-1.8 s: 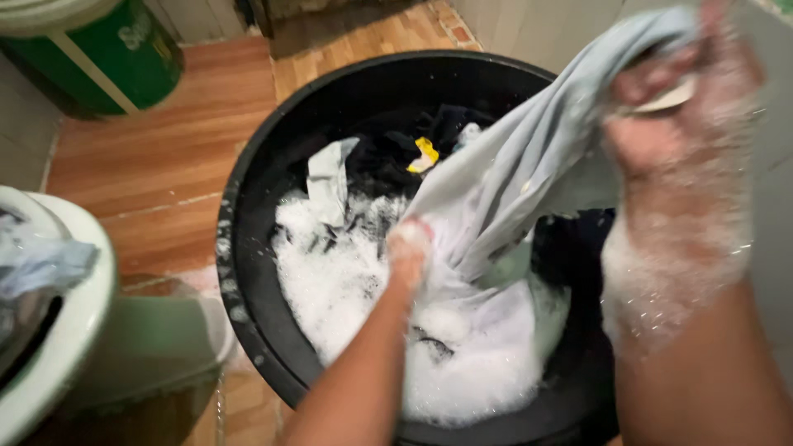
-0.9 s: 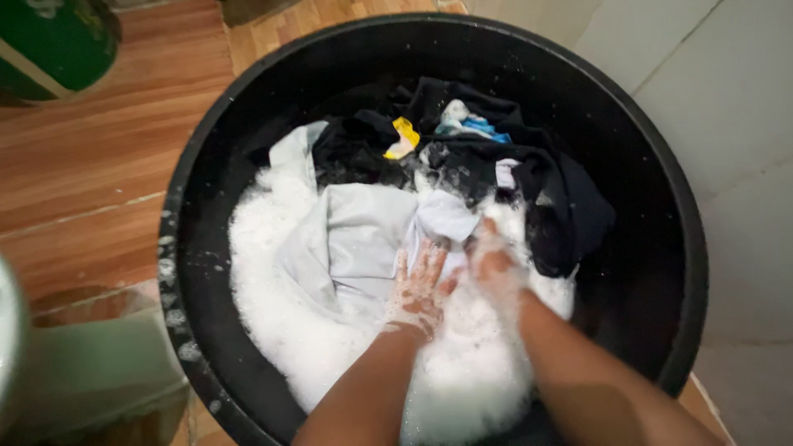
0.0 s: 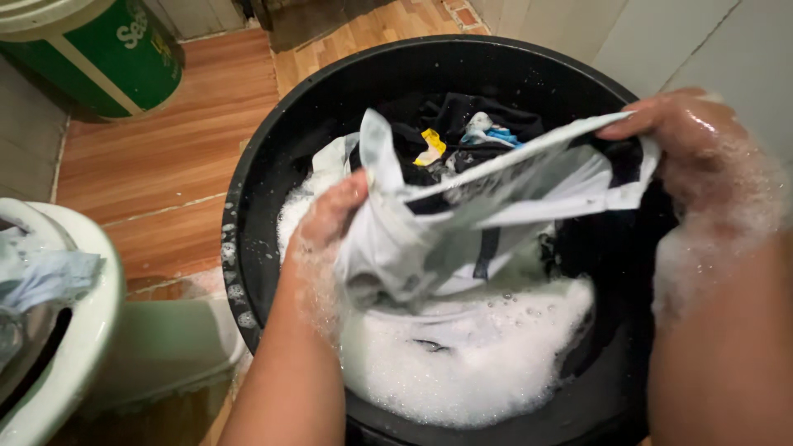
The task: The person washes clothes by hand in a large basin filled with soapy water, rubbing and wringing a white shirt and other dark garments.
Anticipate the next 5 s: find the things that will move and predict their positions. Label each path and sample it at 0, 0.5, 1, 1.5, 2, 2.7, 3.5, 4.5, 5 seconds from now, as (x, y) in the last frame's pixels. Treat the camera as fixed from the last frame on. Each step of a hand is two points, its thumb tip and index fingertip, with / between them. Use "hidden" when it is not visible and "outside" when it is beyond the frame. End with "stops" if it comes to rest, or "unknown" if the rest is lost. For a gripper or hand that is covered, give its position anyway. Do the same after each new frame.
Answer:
white shirt with black trim: (465, 229) (456, 266) (447, 261) (445, 234) (450, 244) (447, 245) (456, 245) (424, 266) (446, 246)
left hand: (362, 183)/(388, 175) (408, 218)/(387, 255) (397, 201)/(392, 198) (359, 221)/(386, 222) (396, 235)/(416, 228) (386, 234)/(394, 226) (426, 242)/(436, 237) (365, 212)/(373, 222) (375, 229)/(399, 239)
right hand: (614, 138)/(608, 138) (416, 263)/(424, 252) (493, 239)/(469, 208) (524, 180)/(530, 157) (389, 229)/(387, 209) (369, 261)/(362, 229) (429, 228)/(425, 212) (523, 251)/(518, 236) (391, 268)/(388, 242)

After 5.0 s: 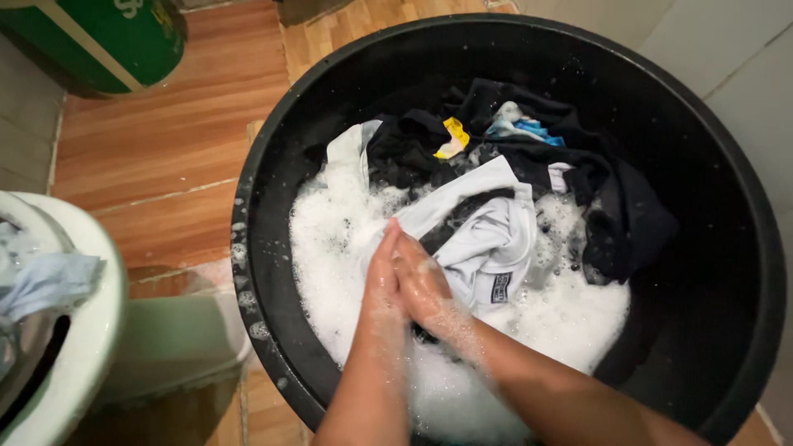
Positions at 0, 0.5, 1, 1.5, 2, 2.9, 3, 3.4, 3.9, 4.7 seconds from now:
white shirt with black trim: (468, 242) (459, 230) (460, 247) (466, 254) (445, 263) (443, 270) stops
left hand: (393, 222)/(418, 232) (391, 227)/(406, 217) (408, 230)/(404, 242) (420, 241)/(421, 232) (454, 249)/(440, 260) (412, 233)/(417, 226) (409, 230)/(415, 225) (425, 237)/(437, 245) (429, 231)/(429, 232) (433, 249)/(416, 247)
right hand: (409, 264)/(405, 235) (399, 248)/(396, 220) (432, 226)/(430, 212) (419, 237)/(407, 229) (431, 233)/(435, 215) (454, 221)/(443, 206) (475, 217)/(461, 210) (446, 230)/(438, 222) (438, 234)/(430, 221) (429, 229)/(424, 217)

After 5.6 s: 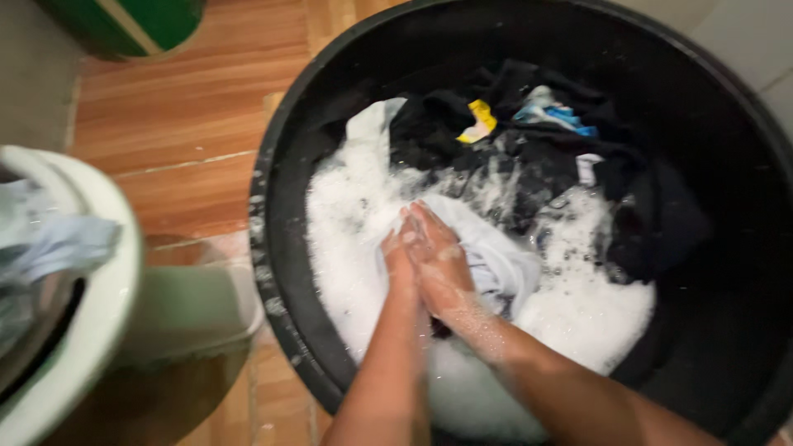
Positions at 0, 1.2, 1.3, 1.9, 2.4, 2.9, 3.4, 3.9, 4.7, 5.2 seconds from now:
white shirt with black trim: (477, 258) (481, 257) (483, 259) (460, 276) (448, 270) (450, 272) (468, 268) (461, 273) (459, 277) (446, 280)
small cream soap bar: hidden hidden hidden (433, 252) hidden hidden hidden hidden hidden (565, 205)
left hand: (408, 218)/(417, 220) (417, 209)/(439, 206) (448, 218)/(468, 217) (429, 210)/(420, 207) (450, 213)/(427, 226) (422, 205)/(450, 219) (432, 205)/(444, 209) (458, 216)/(467, 213) (431, 220)/(428, 214) (454, 226)/(468, 227)
right hand: (423, 233)/(425, 214) (426, 236)/(426, 222) (424, 238)/(426, 219) (433, 238)/(432, 230) (456, 237)/(446, 231) (452, 226)/(448, 213) (428, 232)/(418, 220) (447, 213)/(426, 200) (487, 245)/(488, 221) (447, 211)/(447, 205)

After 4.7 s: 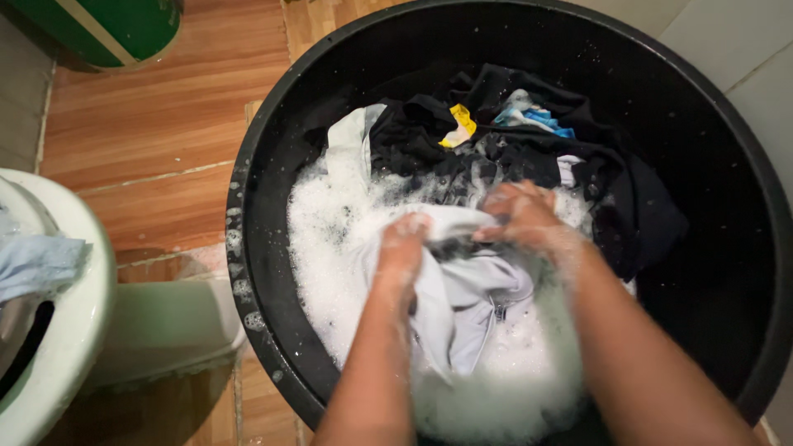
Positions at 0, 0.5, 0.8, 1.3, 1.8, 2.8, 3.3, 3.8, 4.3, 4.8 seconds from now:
white shirt with black trim: (452, 279) (439, 282) (441, 282) (455, 281) (438, 279) (431, 277) (457, 287) (432, 275) (445, 270) (432, 284)
left hand: (424, 222)/(421, 216) (448, 228)/(461, 229) (451, 222)/(459, 225) (423, 220)/(423, 214) (452, 237)/(454, 241) (451, 243)/(457, 246) (433, 227)/(443, 232) (442, 238)/(452, 243) (428, 233)/(443, 238) (459, 241)/(467, 248)
right hand: (480, 247)/(481, 223) (439, 214)/(439, 208) (437, 235)/(438, 217) (491, 202)/(504, 193) (455, 222)/(454, 232) (463, 218)/(460, 227) (498, 196)/(510, 209) (452, 231)/(452, 240) (429, 258)/(424, 262) (466, 228)/(464, 237)

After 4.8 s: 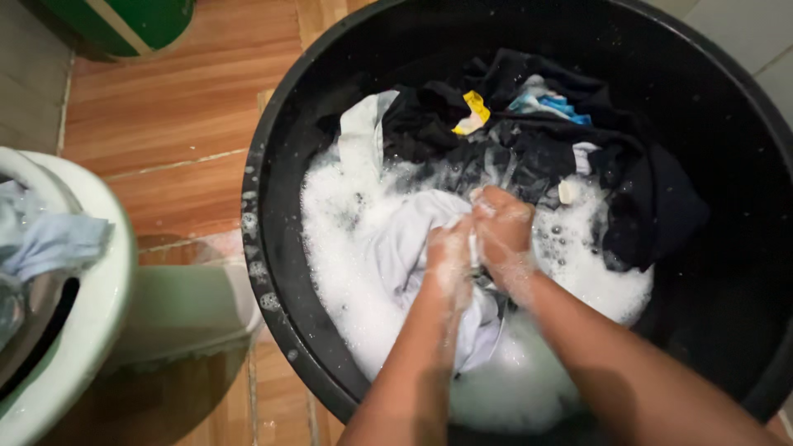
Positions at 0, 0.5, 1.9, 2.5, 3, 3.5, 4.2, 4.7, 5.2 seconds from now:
white shirt with black trim: (440, 266) (450, 252) (449, 255) (447, 266) (469, 269) (450, 267) (472, 250) (447, 256) (478, 258)
left hand: (466, 223)/(474, 231) (447, 213)/(455, 218) (453, 214)/(461, 215) (470, 220)/(478, 225) (441, 201)/(446, 202) (454, 212)/(472, 224) (461, 232)/(453, 230) (485, 224)/(479, 214) (476, 232)/(470, 207)
right hand: (474, 209)/(473, 219) (428, 235)/(428, 228) (438, 227)/(443, 215) (478, 205)/(478, 206) (496, 217)/(504, 215) (455, 209)/(458, 204) (499, 185)/(509, 183) (452, 217)/(460, 202) (501, 207)/(507, 190)

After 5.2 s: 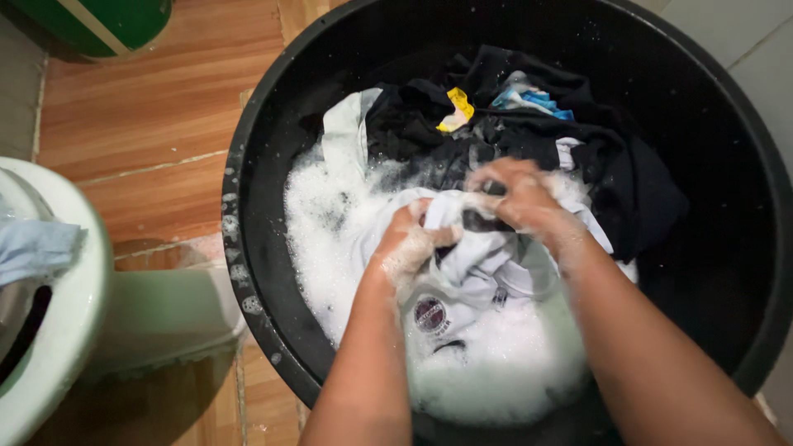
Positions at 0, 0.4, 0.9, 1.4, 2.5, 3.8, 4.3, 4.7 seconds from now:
white shirt with black trim: (465, 258) (459, 252) (442, 248) (456, 249) (436, 253) (467, 244) (453, 243) (467, 247)
small cream soap bar: (552, 184) (552, 184) (552, 184) (552, 184) (552, 184) hidden (490, 190) hidden
left hand: (461, 232)/(455, 207) (412, 208)/(415, 197) (434, 209)/(449, 205) (436, 185)/(442, 190) (443, 208)/(455, 209) (425, 193)/(443, 185) (451, 203)/(458, 215) (413, 194)/(430, 203)
right hand: (486, 206)/(492, 189) (477, 196)/(465, 176) (412, 233)/(422, 217) (464, 207)/(462, 201) (472, 181)/(484, 187) (442, 188)/(420, 199) (485, 191)/(488, 177) (429, 223)/(426, 209)

